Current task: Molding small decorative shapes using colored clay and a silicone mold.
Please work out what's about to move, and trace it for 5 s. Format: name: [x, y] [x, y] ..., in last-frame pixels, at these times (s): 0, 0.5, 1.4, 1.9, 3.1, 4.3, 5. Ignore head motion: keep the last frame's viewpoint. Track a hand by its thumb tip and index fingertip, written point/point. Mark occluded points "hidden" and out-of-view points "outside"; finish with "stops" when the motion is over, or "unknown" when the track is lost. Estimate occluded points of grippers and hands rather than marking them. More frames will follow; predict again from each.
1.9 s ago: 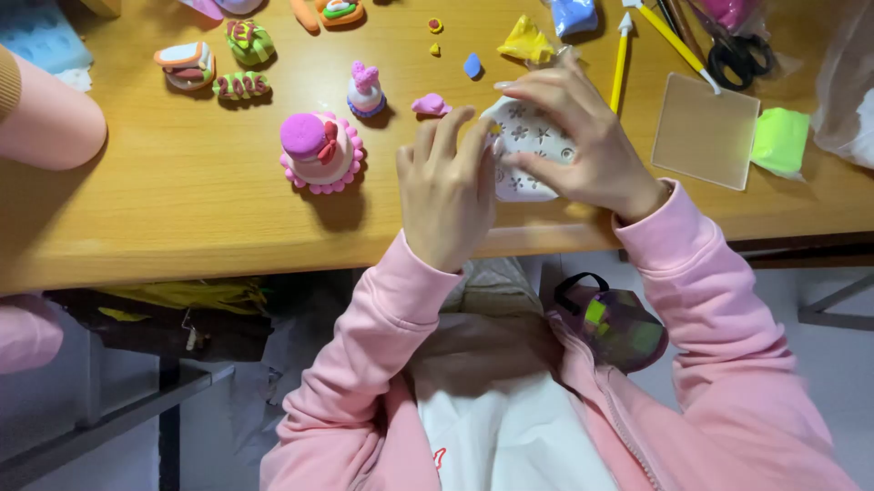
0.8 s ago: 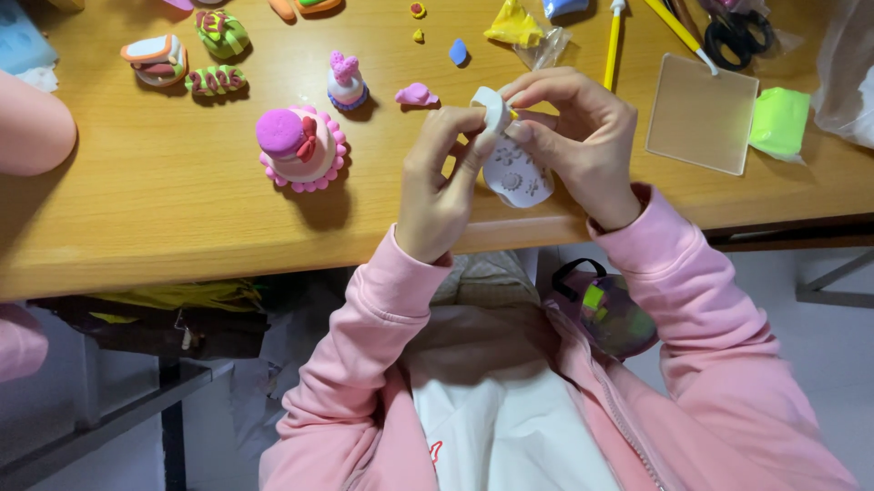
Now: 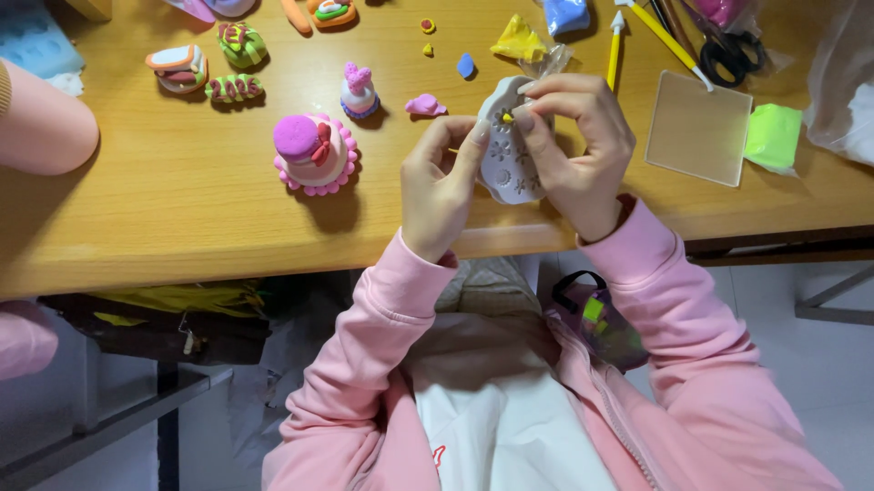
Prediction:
white silicone flower mold: [512, 143] [507, 148] [513, 159] [503, 174] stops
tiny yellow clay ball: [507, 119] [525, 107] [552, 89] hidden hidden hidden hidden
left hand: [483, 130]/[488, 133] [481, 133]/[486, 133] [475, 156]/[475, 161] [494, 153]/[507, 159] [495, 152]/[501, 183] [421, 31]/[437, 41] [442, 6]/[437, 31]
right hand: [528, 110]/[530, 112] [500, 116]/[504, 115] [563, 84]/[570, 78] [523, 122]/[514, 126] [496, 175]/[502, 160] [552, 90]/[553, 88] [574, 80]/[554, 84]

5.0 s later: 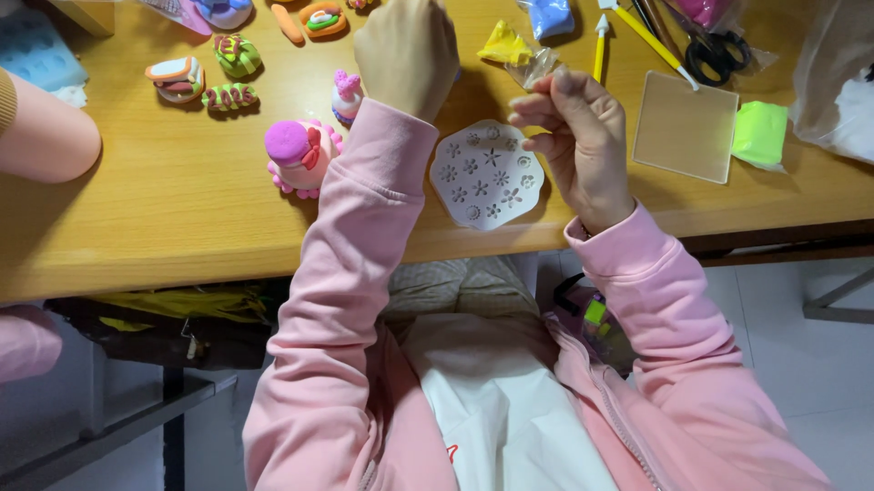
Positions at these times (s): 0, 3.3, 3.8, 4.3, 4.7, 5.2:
right hand: [559, 82]/[540, 87] [469, 65]/[445, 46] [474, 46]/[465, 33] [487, 49]/[493, 50] [457, 123]/[449, 105] [459, 138]/[444, 131]

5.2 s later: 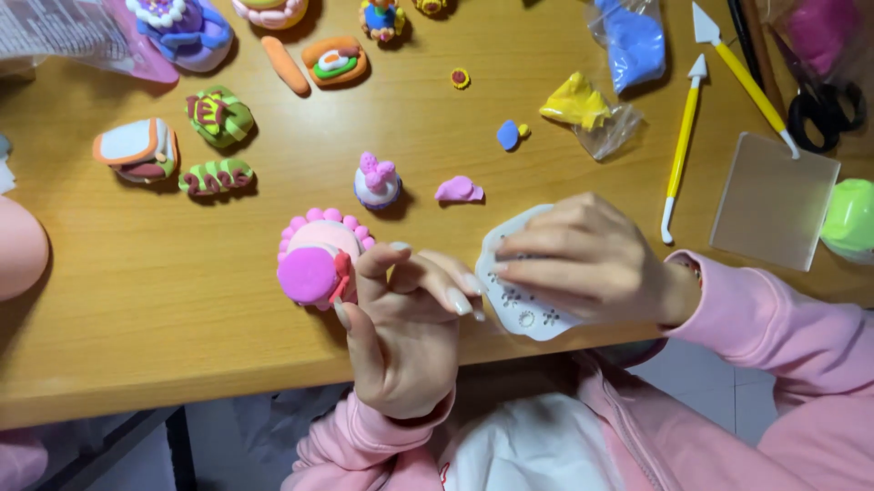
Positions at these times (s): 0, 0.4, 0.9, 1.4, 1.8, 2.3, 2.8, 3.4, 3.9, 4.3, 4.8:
white silicone flower mold: [535, 270] [535, 270] [535, 270] [535, 270] [522, 283] [561, 287] [534, 245] [533, 244] [549, 232] [537, 234] [541, 236]
yellow sculpting tool with cone tip: [681, 147] [681, 147] [681, 147] [681, 147] [681, 147] [681, 147] [681, 147] [673, 161] outside [738, 125] [698, 199]
tiny yellow clay ball: hidden hidden hidden [483, 277] [492, 278] [532, 284] [495, 237] [492, 231] [501, 228] [490, 231] [503, 235]
left hand: [346, 312]/[403, 255] [332, 288]/[391, 238] [322, 286]/[383, 231] [326, 294]/[384, 230] [363, 308]/[406, 250] [488, 332]/[504, 251] [461, 269]/[509, 222] [458, 261]/[507, 213] [472, 249]/[521, 204] [471, 242]/[513, 197] [486, 243]/[525, 202]
right hand: [522, 284]/[501, 267] [503, 287]/[488, 264] [509, 351]/[471, 258] [532, 364]/[484, 267] [527, 351]/[482, 298] [558, 382]/[566, 333] [700, 165]/[682, 149] [704, 115]/[694, 143] [823, 84]/[791, 65] [678, 147]/[636, 114] [650, 223]/[609, 235]

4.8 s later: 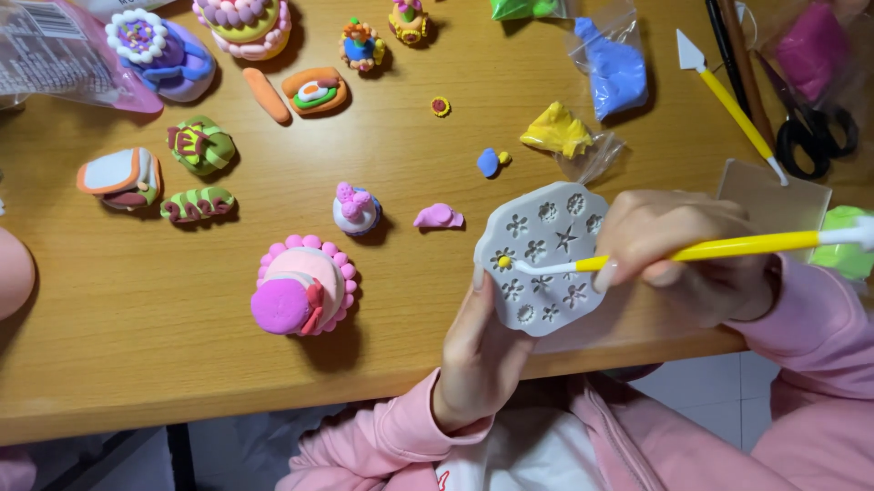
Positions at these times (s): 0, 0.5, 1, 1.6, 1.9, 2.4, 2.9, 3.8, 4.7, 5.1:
white silicone flower mold: [544, 258] [543, 260] [545, 262] [540, 261] [537, 261] [550, 272] [561, 259] [538, 253] [571, 209] [565, 181]
yellow sculpting tool with cone tip: [710, 250] [699, 242] [690, 247] [701, 238] [660, 187] [704, 186] [687, 173] [725, 263] [730, 232] [775, 232]
tiny yellow clay ball: [504, 262] [505, 266] [511, 266] [501, 267] [498, 267] [491, 297] [521, 314] [540, 319] [578, 278] [576, 253]
left hand: [486, 271]/[526, 227] [492, 277]/[528, 233] [497, 280]/[533, 232] [483, 279]/[525, 233] [478, 282]/[523, 233] [447, 298]/[498, 243] [470, 294]/[517, 250] [478, 290]/[516, 240] [510, 219]/[581, 173] [507, 195]/[567, 142]
right hand: [659, 271]/[614, 276] [634, 266]/[593, 268] [625, 271]/[589, 273] [642, 268]/[594, 270] [645, 247]/[719, 81] [629, 227]/[684, 186] [610, 211]/[662, 176] [618, 271]/[631, 260] [670, 233]/[667, 218] [691, 238]/[657, 240]

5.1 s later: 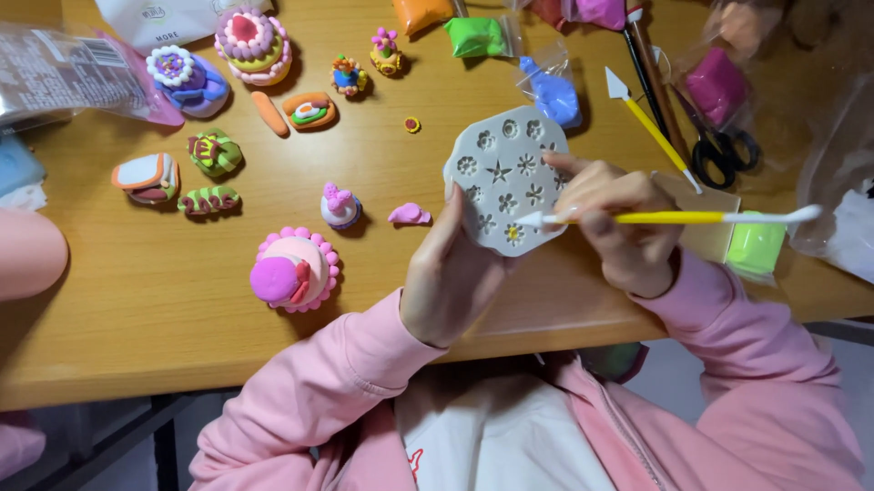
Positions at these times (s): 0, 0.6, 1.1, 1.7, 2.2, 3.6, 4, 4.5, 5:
yellow sculpting tool with cone tip: [666, 218] [655, 227] [659, 229] [669, 227] [673, 233] [668, 230] [669, 152] [695, 200] [651, 261]
tiny yellow clay ball: [513, 233] [510, 233] [511, 231] [514, 233] [515, 232] [514, 232] [497, 223] [499, 223] [507, 227]
left hand: [458, 187]/[506, 149] [460, 187]/[504, 150] [457, 187]/[505, 150] [459, 188]/[508, 150] [459, 187]/[506, 150] [458, 187]/[511, 154] [443, 177]/[490, 142] [455, 182]/[498, 149] [469, 191]/[514, 162]
right hand: [586, 214]/[569, 220] [572, 227]/[558, 227] [576, 227]/[560, 225] [582, 226]/[560, 225] [585, 234]/[566, 231] [585, 230]/[568, 229] [611, 199]/[715, 80] [664, 212]/[655, 183] [624, 264]/[579, 259]

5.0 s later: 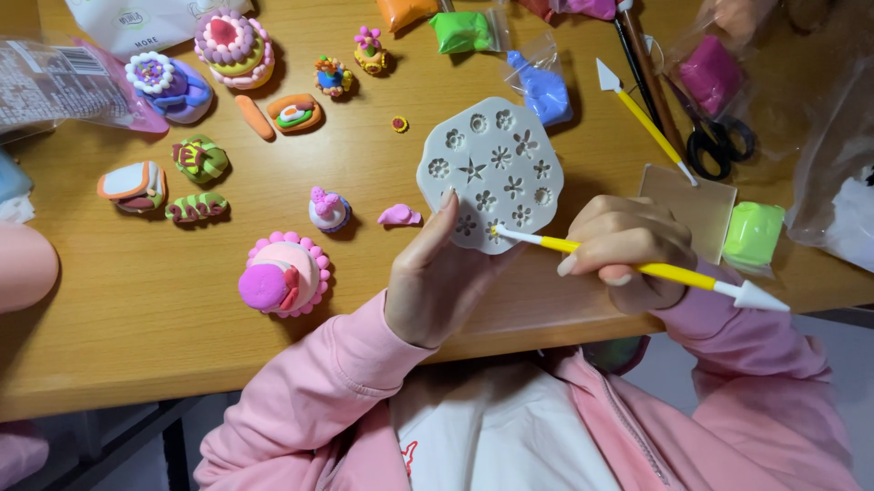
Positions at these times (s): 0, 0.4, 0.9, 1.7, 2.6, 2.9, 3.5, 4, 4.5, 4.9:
white silicone flower mold: [490, 175] [490, 176] [493, 179] [492, 181] [498, 207] [484, 197] stops
yellow sculpting tool with cone tip: [639, 266] [646, 258] [650, 247] [649, 251] [690, 225] [673, 216] [664, 229] [665, 233] [654, 240] [656, 237]
tiny yellow clay ball: [494, 232] [494, 234] [494, 237] [494, 240] [512, 268] [504, 252] stops
left hand: [454, 196]/[499, 165] [455, 198]/[497, 163] [462, 205]/[496, 166] [469, 213]/[497, 184] [474, 234]/[518, 197] [473, 224]/[508, 185] [483, 213]/[508, 171] stops
right hand: [611, 270]/[567, 264] [624, 262]/[581, 262] [627, 253]/[584, 258] [641, 256]/[591, 256] [625, 229]/[617, 219] [595, 210]/[559, 208] [544, 230]/[558, 250] [538, 207]/[557, 247] stops

